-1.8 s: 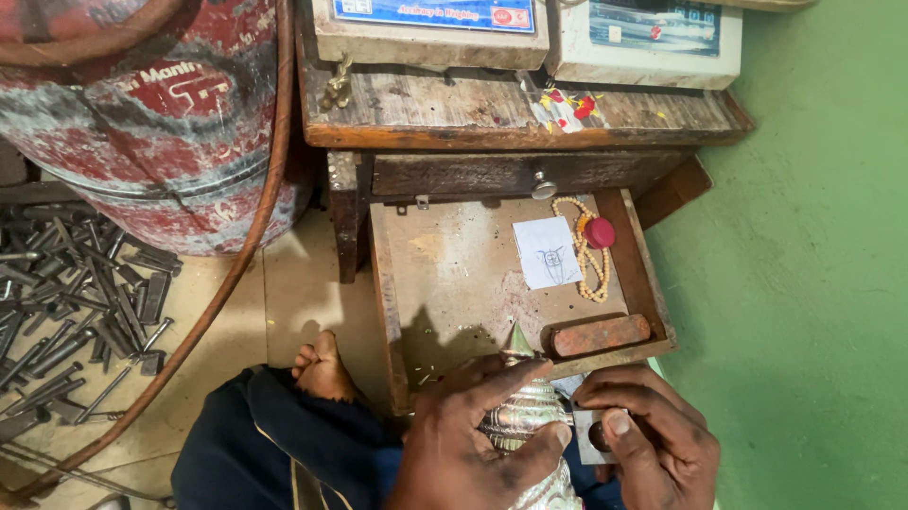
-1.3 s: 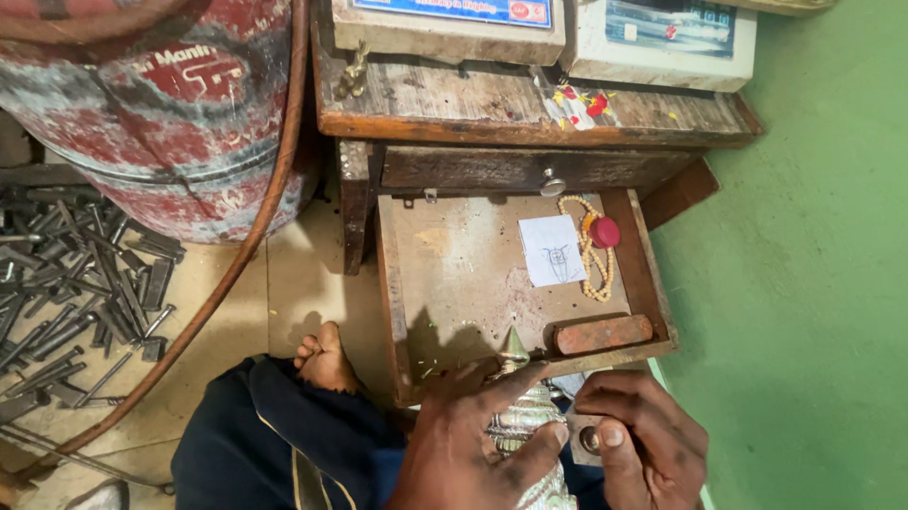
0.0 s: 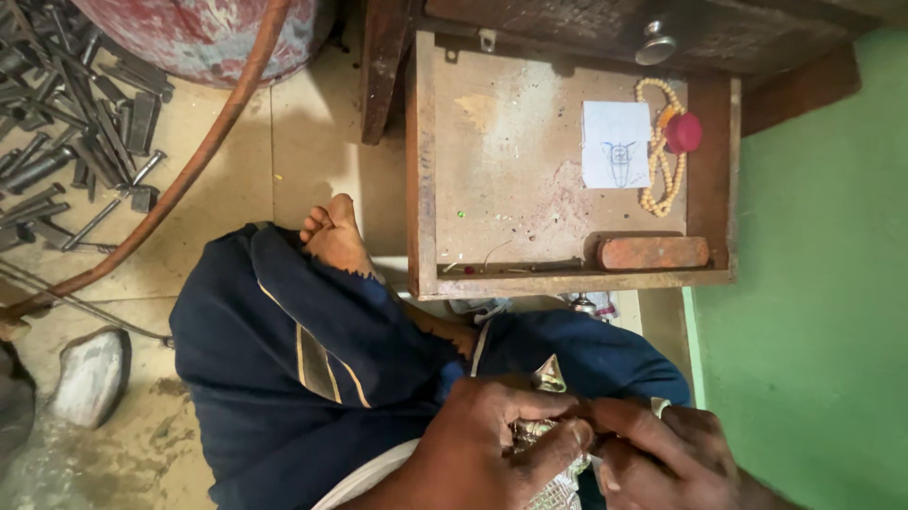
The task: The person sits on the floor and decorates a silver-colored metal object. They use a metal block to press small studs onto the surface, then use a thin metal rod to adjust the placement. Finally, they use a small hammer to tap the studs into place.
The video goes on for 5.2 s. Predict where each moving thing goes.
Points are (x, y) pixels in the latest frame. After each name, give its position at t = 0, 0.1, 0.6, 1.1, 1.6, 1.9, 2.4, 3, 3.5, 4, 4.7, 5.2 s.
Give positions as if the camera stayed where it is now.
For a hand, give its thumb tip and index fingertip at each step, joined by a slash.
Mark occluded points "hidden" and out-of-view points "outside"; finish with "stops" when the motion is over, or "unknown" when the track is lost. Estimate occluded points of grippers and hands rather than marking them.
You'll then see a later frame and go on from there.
silver embossed conical crown: (548, 460) (555, 456) (561, 448) (553, 447) (564, 438) (575, 463) (575, 450) (606, 468) (621, 478) (609, 476) (608, 469) (600, 468)
dimpled steel block: (597, 470) (606, 465) (607, 462) (603, 464) (768, 460) (747, 462) (721, 474) (716, 478) (719, 479) (709, 481) (713, 489) (717, 477)
left hand: (585, 435)/(593, 417) (587, 438)/(587, 418) (586, 434)/(594, 412) (586, 437)/(580, 418) (570, 420)/(590, 392) (565, 432)/(606, 421) (549, 432)/(582, 411) (603, 468)/(626, 432) (618, 479)/(645, 447) (620, 481)/(642, 446) (621, 472)/(640, 439) (611, 464)/(625, 427)
right hand: (612, 448)/(614, 440) (616, 438)/(616, 432) (628, 437)/(626, 426) (623, 423)/(621, 427) (804, 443)/(787, 434) (784, 433)/(757, 422) (760, 488)/(722, 452) (755, 489)/(725, 464) (765, 497)/(721, 449) (743, 494)/(712, 474) (731, 506)/(728, 486) (722, 496)/(730, 478)

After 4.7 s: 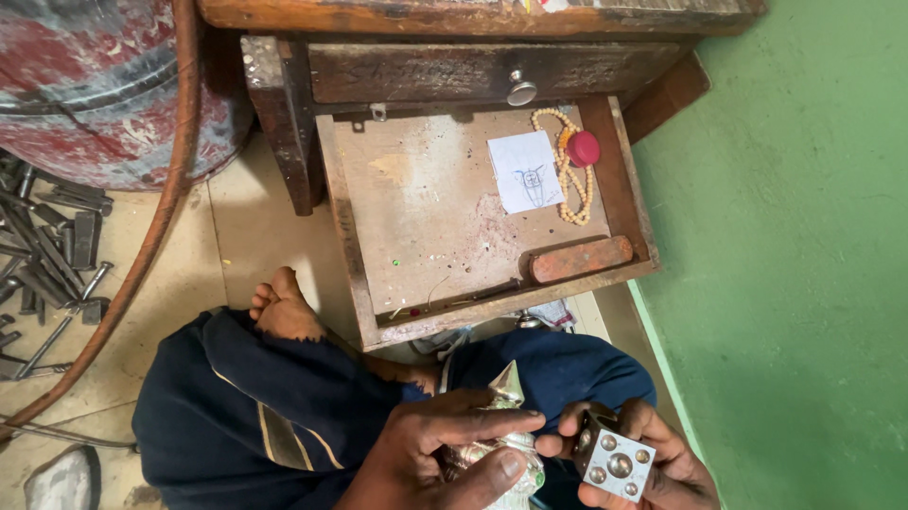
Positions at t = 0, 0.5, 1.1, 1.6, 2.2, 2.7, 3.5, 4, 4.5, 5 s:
silver embossed conical crown: (502, 460) (499, 462) (493, 462) (493, 459) (498, 461) (489, 461) (480, 471) (479, 477) (466, 477) (470, 473)
dimpled steel block: (614, 459) (619, 448) (614, 457) (632, 418) (615, 416) (593, 420) (601, 449) (563, 443) (547, 438) (537, 441)
left hand: (510, 460)/(530, 428) (504, 455)/(520, 421) (495, 453)/(515, 419) (497, 459)/(516, 428) (501, 460)/(521, 433) (498, 447)/(507, 413) (494, 438)/(503, 410) (493, 429)/(491, 406) (491, 416)/(484, 394) (488, 417)/(483, 398)
right hand: (630, 470)/(625, 453) (625, 464)/(630, 445) (600, 481)/(624, 458) (617, 433)/(644, 391) (598, 431)/(632, 396) (605, 441)/(619, 407) (621, 413)/(591, 403) (572, 410)/(547, 417) (556, 408)/(543, 406) (542, 407)/(532, 409)

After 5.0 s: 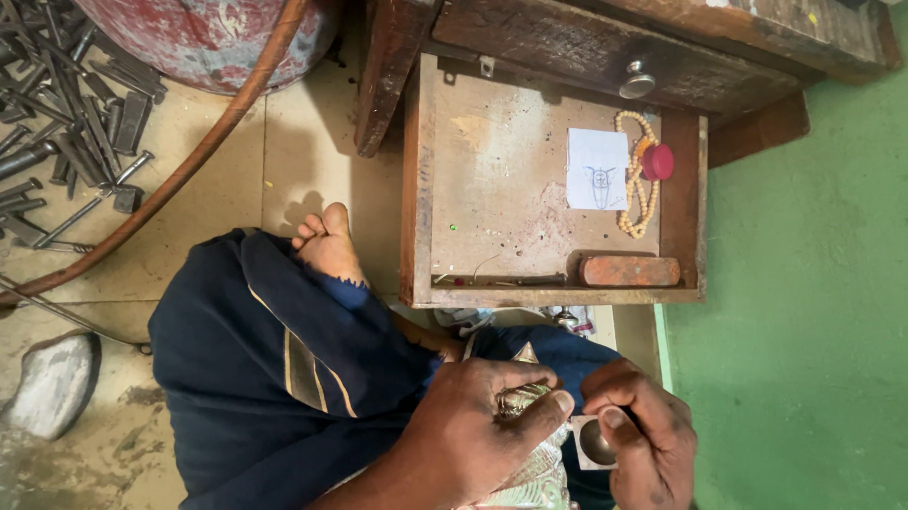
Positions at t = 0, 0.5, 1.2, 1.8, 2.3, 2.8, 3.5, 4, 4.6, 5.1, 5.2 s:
silver embossed conical crown: (531, 456) (530, 466) (540, 468) (531, 460) (530, 458) (538, 475) (537, 478) (527, 447) (534, 404) (553, 420) (550, 417)
dimpled steel block: (596, 441) (578, 460) (573, 455) (570, 453) (565, 444) hidden hidden (585, 472) hidden hidden hidden
left hand: (566, 406)/(548, 386) (558, 428)/(537, 410) (559, 444)/(565, 447) (548, 421)/(553, 428) (549, 423)/(546, 436) (548, 438)/(543, 442) (553, 448)/(548, 455) (539, 418)/(545, 414) (500, 385)/(533, 365) (525, 402)/(552, 368) (535, 401)/(557, 364)
right hand: (610, 409)/(594, 409) (587, 453)/(582, 435) (576, 457)/(574, 444) (577, 438)/(582, 424) (559, 436)/(563, 416) (587, 480)/(582, 460) (598, 499)/(590, 471) (598, 455)/(597, 448) (599, 420)/(606, 418) (582, 436)/(595, 425) (580, 426)/(594, 429)

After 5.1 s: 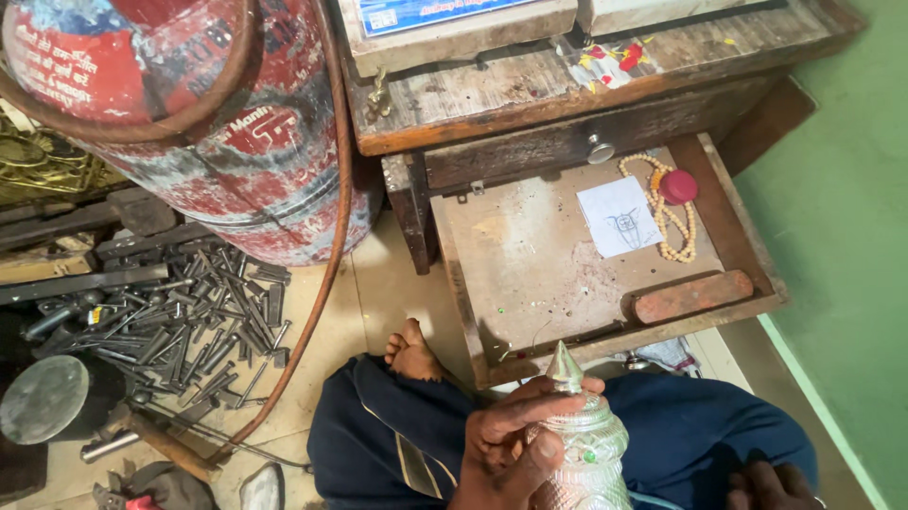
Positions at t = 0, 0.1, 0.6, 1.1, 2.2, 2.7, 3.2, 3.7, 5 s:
silver embossed conical crown: (585, 450) (583, 449) (582, 452) (583, 456) (590, 446) (582, 448) (584, 445) (597, 452) (603, 444)
left hand: (551, 439)/(576, 406) (561, 436)/(582, 401) (574, 430)/(578, 393) (557, 443)/(572, 407) (535, 388)/(568, 379) (536, 393)/(569, 380) (565, 419)/(583, 393) (565, 443)/(579, 402) (589, 464)/(591, 407)
right hand: (735, 482)/(745, 466) (727, 471)/(745, 471) (724, 467)/(745, 469) (721, 479)/(746, 471) (660, 484)/(628, 443) (654, 464)/(620, 435) (634, 443)/(602, 438) (620, 451)/(587, 453) (673, 474)/(654, 439)

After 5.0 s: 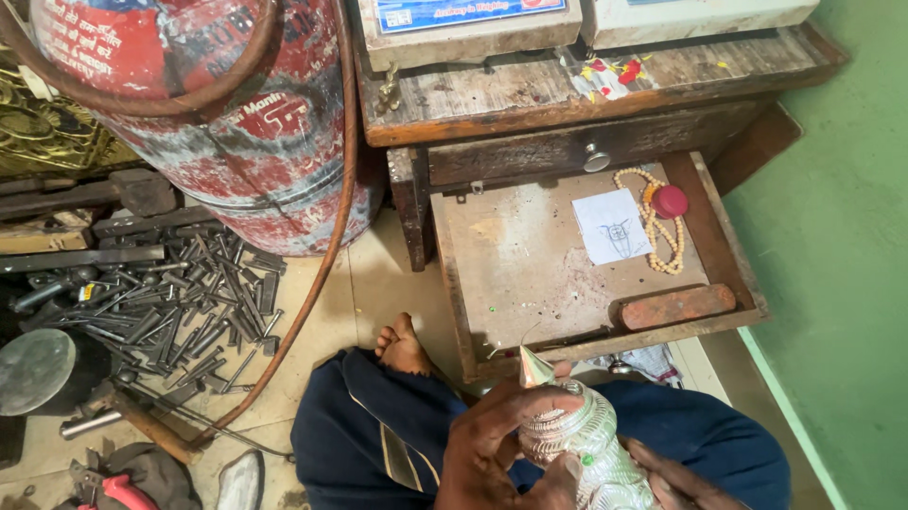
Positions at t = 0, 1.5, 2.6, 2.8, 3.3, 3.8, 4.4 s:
silver embossed conical crown: (585, 448) (582, 458) (553, 310) (518, 298) (532, 283) (538, 297) (542, 298)
left hand: (569, 457)/(574, 403) (542, 396)/(567, 397) (557, 294)/(569, 261) (574, 313)/(583, 305) (560, 290)/(562, 293) (578, 313)/(580, 313) (557, 301)/(585, 257)
right hand: (653, 485)/(636, 450) (644, 505)/(630, 472) (726, 484)/(726, 447) (687, 491)/(693, 456) (736, 499)/(735, 458) (738, 500)/(741, 460) (732, 496)/(730, 462)

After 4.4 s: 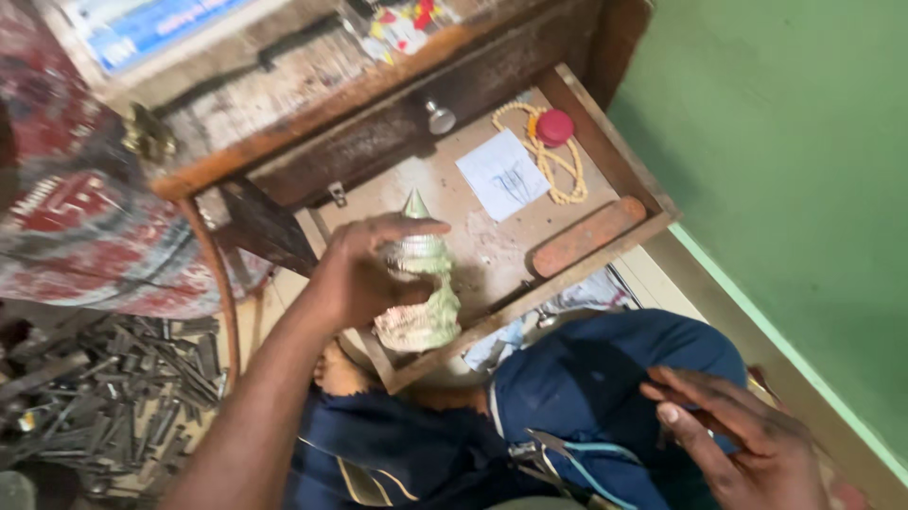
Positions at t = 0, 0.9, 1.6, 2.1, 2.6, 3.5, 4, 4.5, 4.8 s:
silver embossed conical crown: (417, 286) outside (429, 480) (497, 472) stops
long thin metal tweezers: hidden hidden outside outside (770, 434) (551, 389) (567, 401) (586, 397) (629, 390)
left hand: (436, 282)/(446, 227) (305, 493)/(323, 448) (409, 442)/(387, 401) (476, 469)/(460, 421) (485, 459)/(482, 409) (493, 457)/(486, 405) (496, 459)/(492, 406) (497, 461)/(493, 405) (502, 468)/(500, 414)
right hand: (671, 413)/(665, 379) (624, 439)/(618, 422) (819, 461)/(811, 450) outside (799, 444)/(791, 423) (532, 415)/(525, 391) (531, 427)/(526, 407) (577, 400)/(581, 395) (618, 399)/(622, 387)

